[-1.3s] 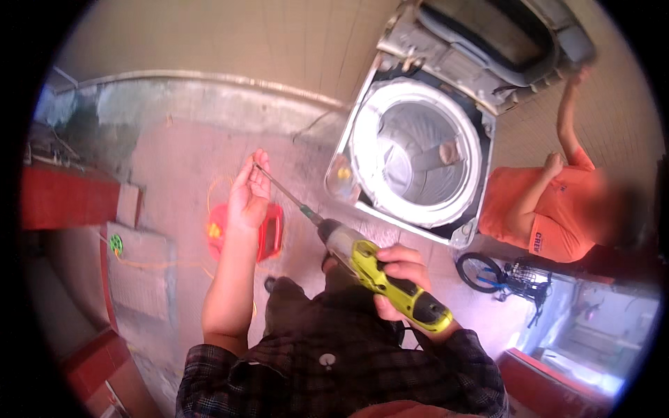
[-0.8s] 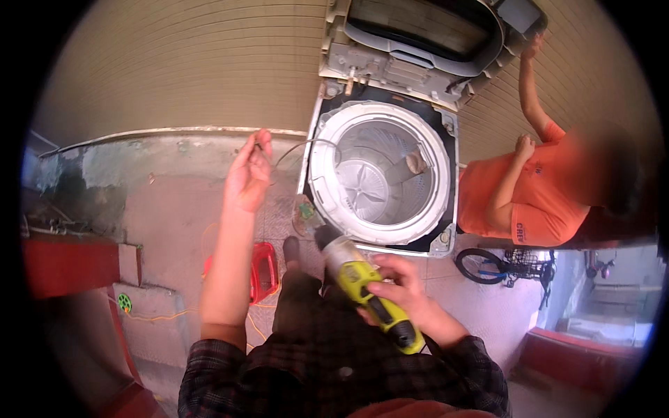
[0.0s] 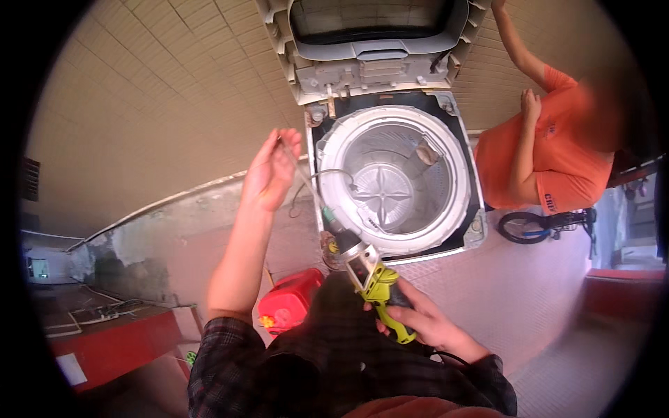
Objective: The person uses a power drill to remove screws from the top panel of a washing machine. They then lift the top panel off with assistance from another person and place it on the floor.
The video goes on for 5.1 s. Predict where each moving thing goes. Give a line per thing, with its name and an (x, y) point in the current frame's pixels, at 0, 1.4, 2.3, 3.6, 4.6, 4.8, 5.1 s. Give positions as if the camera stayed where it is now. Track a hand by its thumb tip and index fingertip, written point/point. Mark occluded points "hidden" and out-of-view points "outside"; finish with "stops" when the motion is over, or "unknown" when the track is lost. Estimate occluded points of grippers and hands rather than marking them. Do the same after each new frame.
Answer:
yellow-green power drill: (374, 282) (320, 37) outside outside outside outside (310, 9)
left hand: (273, 133)/(284, 131) outside outside unknown
right hand: (389, 308)/(377, 278) (318, 83)/(351, 33) (277, 3)/outside (267, 9)/outside outside outside (333, 83)/outside

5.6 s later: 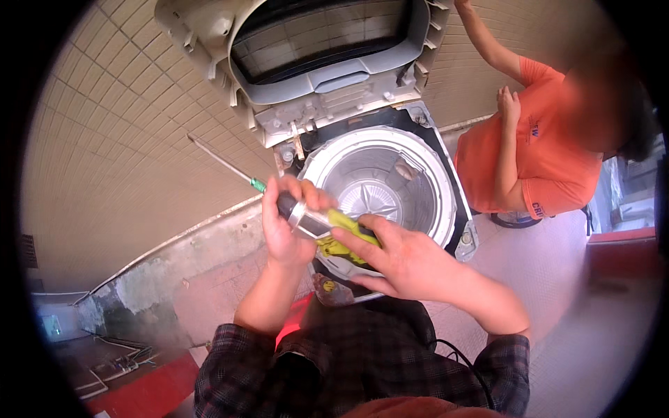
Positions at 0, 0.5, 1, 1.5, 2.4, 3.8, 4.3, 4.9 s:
yellow-green power drill: (329, 230) (330, 275) (343, 290) (327, 306) (325, 311) (359, 288) (417, 287) (418, 285)
washing machine top panel with dark lid: (322, 50) (322, 50) (322, 50) (322, 50) (325, 40) stops
left hand: (265, 180)/(293, 193) (274, 245)/(290, 257) (306, 270)/(318, 281) (291, 285)/(303, 292) (296, 290)/(304, 297) (304, 259)/(329, 266) (389, 253)/(405, 263) (401, 258)/(405, 264)
right hand: (364, 277)/(342, 229) (579, 219)/(593, 119) (615, 145)/(611, 74) (485, 1)/outside outside (408, 263)/(391, 252) (433, 310)/(417, 281) (437, 304)/(421, 278)

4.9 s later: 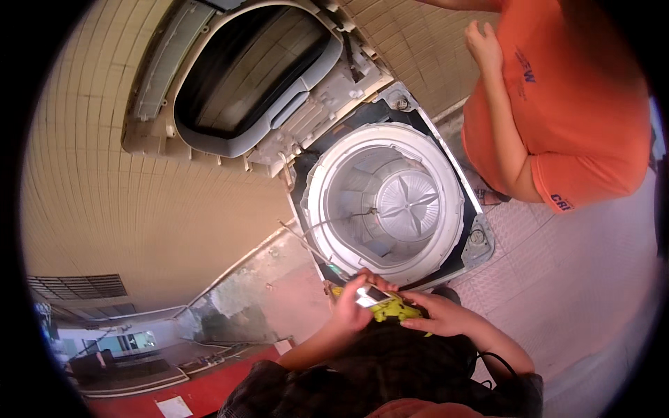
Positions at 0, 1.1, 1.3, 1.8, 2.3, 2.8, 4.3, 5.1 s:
yellow-green power drill: (385, 304) (357, 359) (362, 357) (348, 353) (345, 349) (345, 349) (300, 349) (300, 349)
grey power cord with plug: (324, 222) (324, 222) (324, 222) (324, 222) (324, 222) (324, 222) (306, 237) (268, 284)
left hand: (360, 277)/(372, 282) (374, 353)/(373, 357) (376, 350)/(375, 354) (363, 349)/(356, 353) (360, 345)/(354, 349) (360, 344)/(351, 349) (307, 241)/(305, 236) (262, 277)/(274, 274)
right hand: (404, 327)/(400, 294) (371, 335)/(363, 329) (395, 345)/(388, 339) (415, 352)/(411, 346) (416, 352)/(415, 345) (417, 348)/(415, 342) (393, 244)/(390, 229) (385, 10)/(393, 9)

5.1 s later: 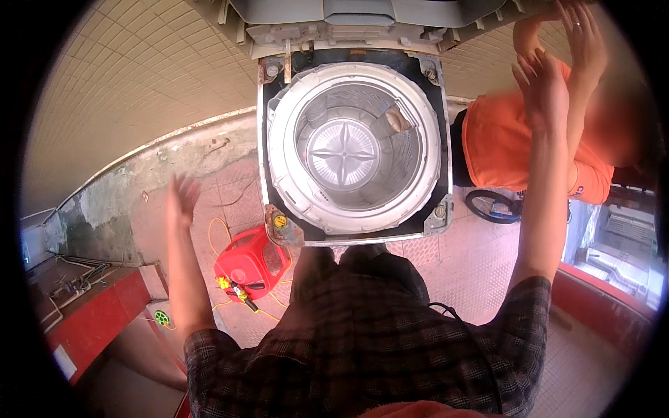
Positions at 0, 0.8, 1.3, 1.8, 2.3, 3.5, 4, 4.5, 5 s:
washing machine top panel with dark lid: (361, 19) (358, 24) (350, 114) (360, 146) (350, 151) (364, 161) (386, 131) (388, 127) (403, 135)
left hand: (170, 181)/(182, 180) (190, 24)/(210, 22) (181, 64)/(204, 62) (184, 98)/(201, 93) (174, 147)/(193, 136) (241, 160)/(236, 144) (273, 148)/(253, 116) (268, 145)/(254, 116) (276, 137)/(259, 117)
right hand: (545, 56)/(534, 49) (548, 58)/(535, 41) (563, 62)/(553, 39) (498, 35)/(485, 22) (482, 74)/(472, 63) (496, 157)/(484, 148) (511, 137)/(489, 139) (513, 137)/(501, 130) (522, 140)/(503, 142)

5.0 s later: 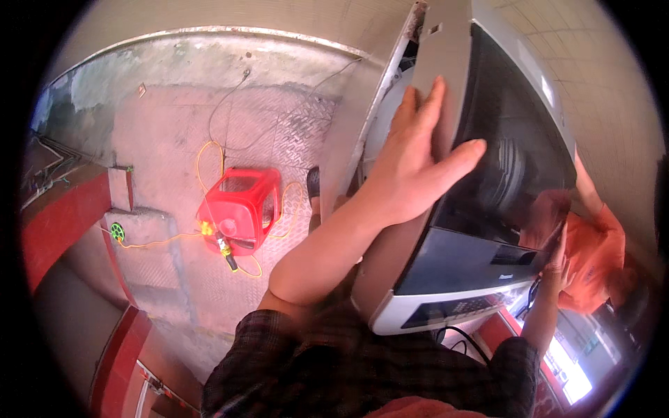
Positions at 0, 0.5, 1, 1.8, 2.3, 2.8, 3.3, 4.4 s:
washing machine top panel with dark lid: (497, 172) (523, 169) (527, 189) (553, 217) (555, 197) (551, 203) (490, 187) (462, 168)
left hand: (474, 148)/(431, 89) (369, 114)/(399, 69) (440, 129)/(461, 124) (507, 114)/(527, 116) (500, 109)/(526, 125) (495, 111)/(522, 117) (402, 131)/(418, 128) (328, 100)/(345, 103)
right hand: (565, 224)/(548, 214) (562, 229)/(571, 212) (577, 223)/(565, 216) (457, 103)/(453, 92) (461, 56)/(456, 48) (452, 55)/(450, 44) (410, 289)/(408, 274) (536, 204)/(520, 191)

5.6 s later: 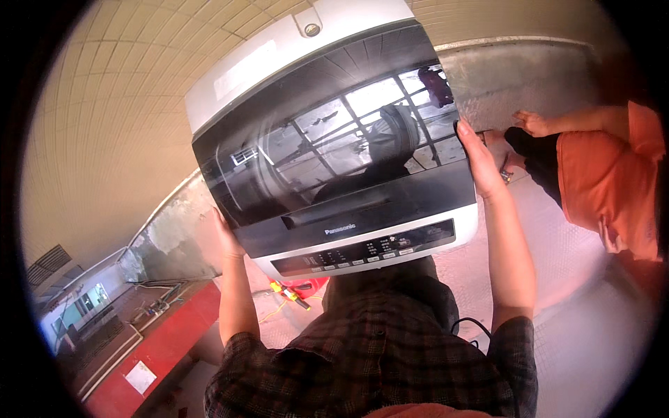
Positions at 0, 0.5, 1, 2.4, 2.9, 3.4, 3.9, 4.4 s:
washing machine top panel with dark lid: (329, 152) (321, 154) (299, 151) (230, 180) (304, 154) (357, 139) (260, 193) (326, 157)
left hand: (212, 208)/(236, 195) (225, 226)/(247, 214) (238, 222)/(226, 201) (107, 210)/(109, 185) unknown
right hand: (462, 125)/(450, 115) (464, 122)/(452, 128) (473, 115)/(477, 108) unknown

